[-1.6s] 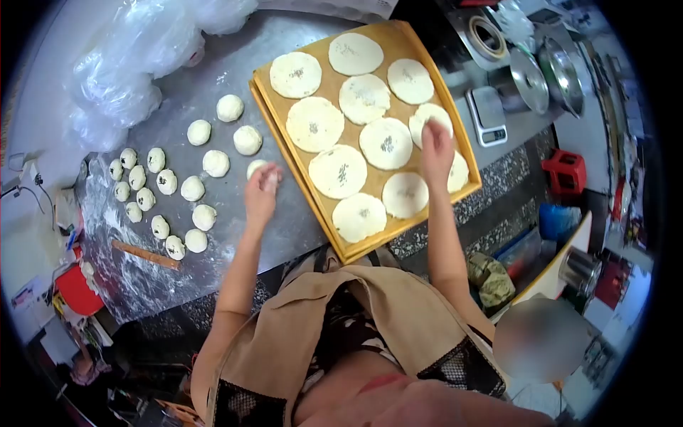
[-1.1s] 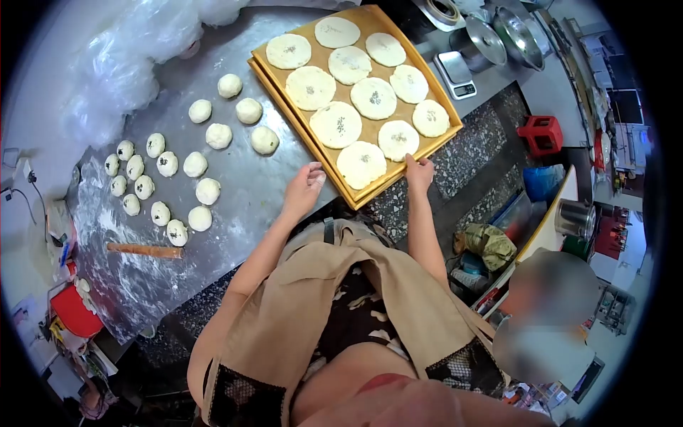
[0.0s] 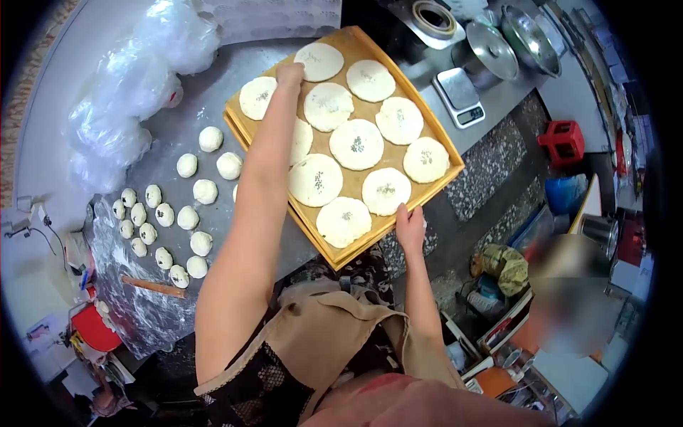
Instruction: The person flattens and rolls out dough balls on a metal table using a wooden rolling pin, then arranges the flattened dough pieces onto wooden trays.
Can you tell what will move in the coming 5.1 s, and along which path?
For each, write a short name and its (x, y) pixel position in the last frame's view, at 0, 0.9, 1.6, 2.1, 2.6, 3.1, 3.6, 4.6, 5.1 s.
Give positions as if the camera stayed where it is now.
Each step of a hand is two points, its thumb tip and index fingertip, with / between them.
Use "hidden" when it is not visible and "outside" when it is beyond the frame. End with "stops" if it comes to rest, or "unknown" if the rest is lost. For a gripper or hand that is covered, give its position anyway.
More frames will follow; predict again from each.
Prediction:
wooden tray of dough discs: (347, 144) (348, 154) (446, 285) (506, 351) (460, 293) (354, 187) (379, 229) stops
wooden tray: (299, 222) (299, 222) (290, 162) (366, 191) (370, 156) (328, 138) (347, 146) (318, 178) (324, 173)
wooden tray: hidden hidden (304, 198) (363, 159) (343, 125) (321, 120) (366, 179) (386, 194) (375, 207)
left hand: (303, 65)/(302, 72) (360, 256)/(351, 253) (335, 248)/(335, 234) (312, 241)/(311, 220) (270, 213)/(285, 204) (202, 197)/(231, 189) (265, 244)/(284, 231) (320, 270)/(309, 261) (303, 253)/(293, 253)
right hand: (400, 206)/(405, 214) (402, 206)/(393, 195) (487, 329)/(485, 305) (503, 397)/(511, 379) (480, 322)/(478, 304) (395, 227)/(388, 212) (458, 96)/(445, 111) (416, 149)/(423, 143) (414, 154)/(423, 147)

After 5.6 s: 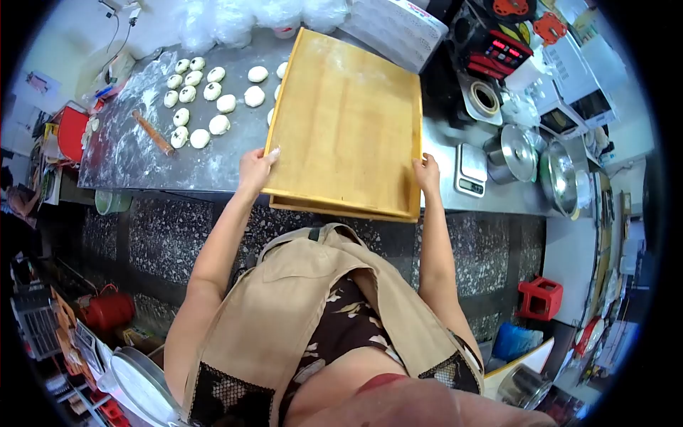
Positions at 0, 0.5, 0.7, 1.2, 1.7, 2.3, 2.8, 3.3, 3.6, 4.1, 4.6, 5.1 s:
wooden tray: (347, 123) (336, 11) outside (331, 16) (336, 8) stops
wooden tray: (341, 211) (341, 211) (341, 211) (341, 211) (341, 211) (359, 139) (355, 141) (347, 157) (351, 154) (353, 136) (356, 130) (354, 115)
left hand: (279, 151)/(279, 155) (254, 46)/(250, 40) (267, 27)/(264, 18) (279, 40)/(272, 34) (273, 158)/(266, 151) (283, 179)/(281, 170) (284, 183)/(279, 181) (285, 213)/(282, 191) (280, 208)/(280, 200) (283, 201)/(286, 194) (292, 197)/(288, 195) (218, 194)/(217, 187)
right hand: (414, 159)/(423, 153) (417, 27)/(422, 21) (400, 8)/(405, 1) (384, 22)/(389, 17) (422, 136)/(434, 135) (417, 182)/(421, 184) (414, 188)/(418, 194) (405, 228)/(412, 217) (412, 221)/(416, 216) (418, 208)/(421, 202) (425, 202)/(425, 198) (304, 131)/(303, 127)

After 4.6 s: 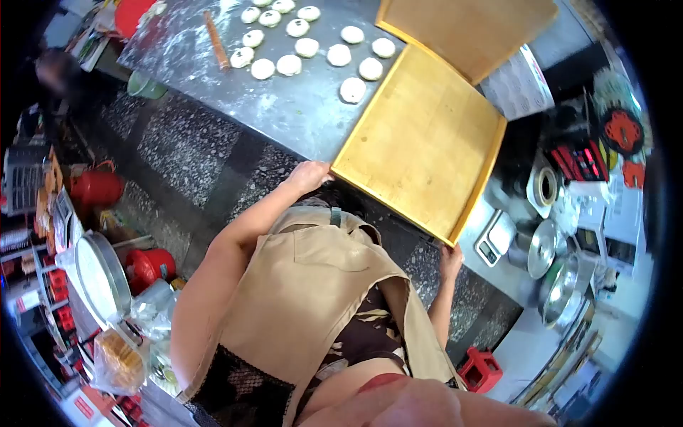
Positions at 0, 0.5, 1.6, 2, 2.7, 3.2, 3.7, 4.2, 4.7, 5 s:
wooden tray: (422, 144) (427, 127) stops
wooden rolling pin: (217, 41) (217, 41) (269, 33) (240, 39) (237, 57) (248, 66) (221, 44) stops
filled dough ball: (241, 58) (241, 58) (241, 58) (241, 58) (241, 58) (228, 55) (193, 30) (196, 37) (199, 35) (193, 41)
left hand: (329, 176)/(326, 171) (256, 135)/(259, 127) (236, 21)/(238, 7) (202, 34)/(201, 22) (204, 54)/(214, 46) (221, 60)/(231, 55) (205, 21)/(208, 13) (208, 20)/(214, 16) (193, 48)/(199, 41) (195, 50)/(205, 41)
right hand: (443, 246)/(446, 242) (377, 123)/(378, 118) (239, 55)/(256, 52) (213, 56)/(227, 56) (211, 73)/(226, 74) (222, 84)/(239, 83) (214, 59)/(223, 53) (219, 54)/(228, 57) (217, 56)/(227, 59) (219, 54)/(226, 47)

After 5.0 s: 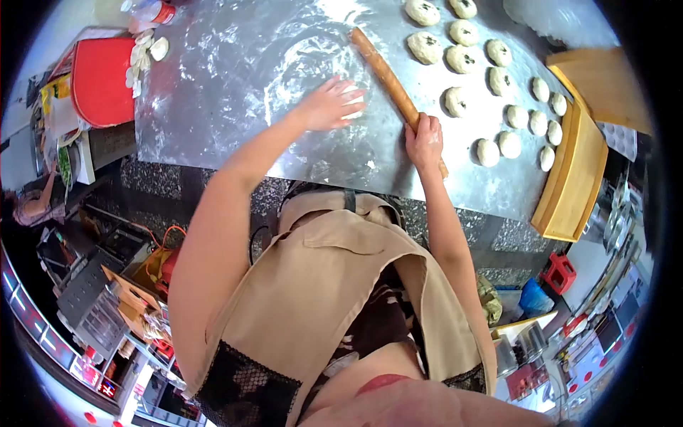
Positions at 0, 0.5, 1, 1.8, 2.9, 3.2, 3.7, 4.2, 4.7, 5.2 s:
wooden rolling pin: (400, 98) (329, 103) (306, 118) (316, 98) (288, 98) (285, 89) (294, 142) (294, 121) (305, 111) (288, 139)
filled dough ball: (339, 105) (279, 111) (210, 101) stops
left hand: (349, 119)/(362, 99) (313, 156)/(328, 136) (273, 128)/(261, 103) (272, 94)/(258, 74) (238, 89)/(223, 77) (237, 73)/(220, 60) (249, 132)/(243, 119) (253, 118)/(239, 101) (276, 116)/(256, 95) (243, 132)/(231, 115)
right hand: (410, 126)/(419, 115) (354, 121)/(355, 102) (333, 116)/(355, 93) (330, 71)/(344, 50) (296, 67)/(309, 47) (281, 53)/(290, 36) (308, 154)/(311, 131) (305, 109)/(317, 83) (311, 100)/(318, 78) (302, 151)/(309, 132)

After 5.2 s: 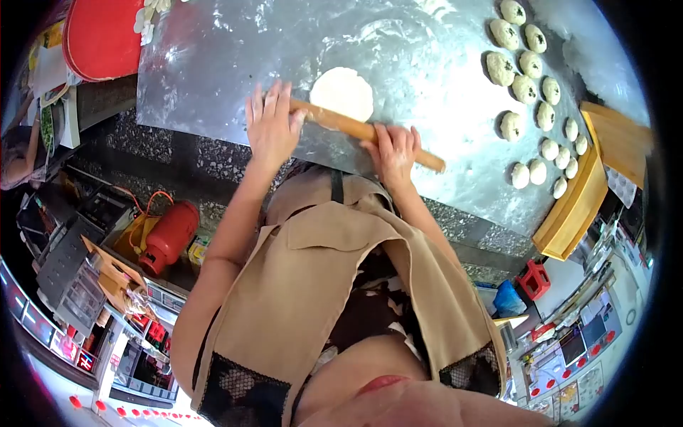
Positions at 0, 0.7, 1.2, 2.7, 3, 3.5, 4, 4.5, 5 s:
wooden rolling pin: (354, 128) (356, 91) (336, 114) (380, 103) (329, 121) (433, 85) (423, 102) stops
filled dough ball: (341, 97) (341, 97) (341, 97) (341, 97) (341, 97) (356, 94) (352, 100) (449, 126) (568, 270)
left hand: (300, 109)/(288, 86) (294, 84)/(279, 56) (305, 173)/(286, 155) (395, 58)/(415, 36) (299, 103)/(324, 78) (375, 75)/(386, 59) (312, 61)/(316, 40) (402, 117)/(401, 106) (538, 218)/(550, 212)
right hand: (363, 143)/(377, 125) (375, 66)/(394, 47) (344, 100)/(327, 71) (395, 153)/(411, 141) (344, 162)/(355, 138) (435, 127)/(449, 111) (352, 113)/(382, 83) (438, 119)/(396, 110) (561, 271)/(566, 248)

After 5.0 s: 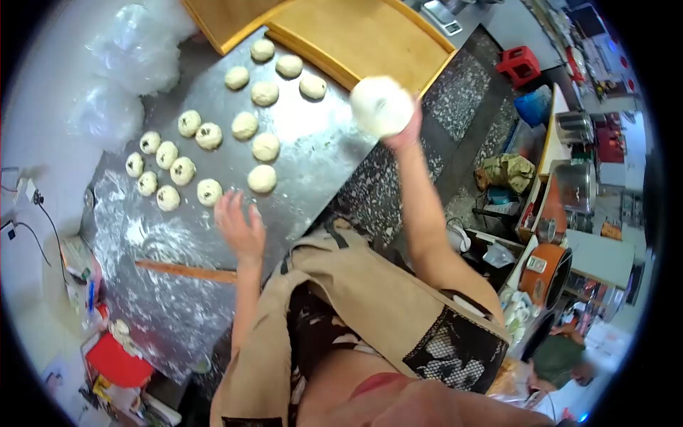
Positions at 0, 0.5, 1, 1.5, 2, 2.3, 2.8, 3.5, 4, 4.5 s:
wooden rolling pin: (194, 272) (194, 272) (194, 272) (184, 269) (226, 212) (217, 216) (223, 214) stops
filled dough ball: (381, 106) (391, 80) (380, 85) stops
filled dough ball: (168, 197) (168, 197) (168, 197) (168, 197) (170, 197) (161, 215) (162, 221) (163, 245) (203, 248) (182, 270)
left hand: (253, 208)/(241, 194) (268, 188)/(257, 174) (225, 255)/(211, 247) (174, 276)/(156, 278) (182, 194)/(158, 189) (175, 234)/(155, 230) (173, 220)/(155, 212) (156, 224)/(141, 220) (212, 252)/(198, 241) (190, 261)/(173, 258)
right hand: (421, 92)/(382, 83) (395, 71)/(392, 70) (379, 75)/(383, 70) (194, 276)/(179, 258) (238, 240)/(233, 224) (226, 238)/(222, 221) (231, 234)/(229, 219) stops

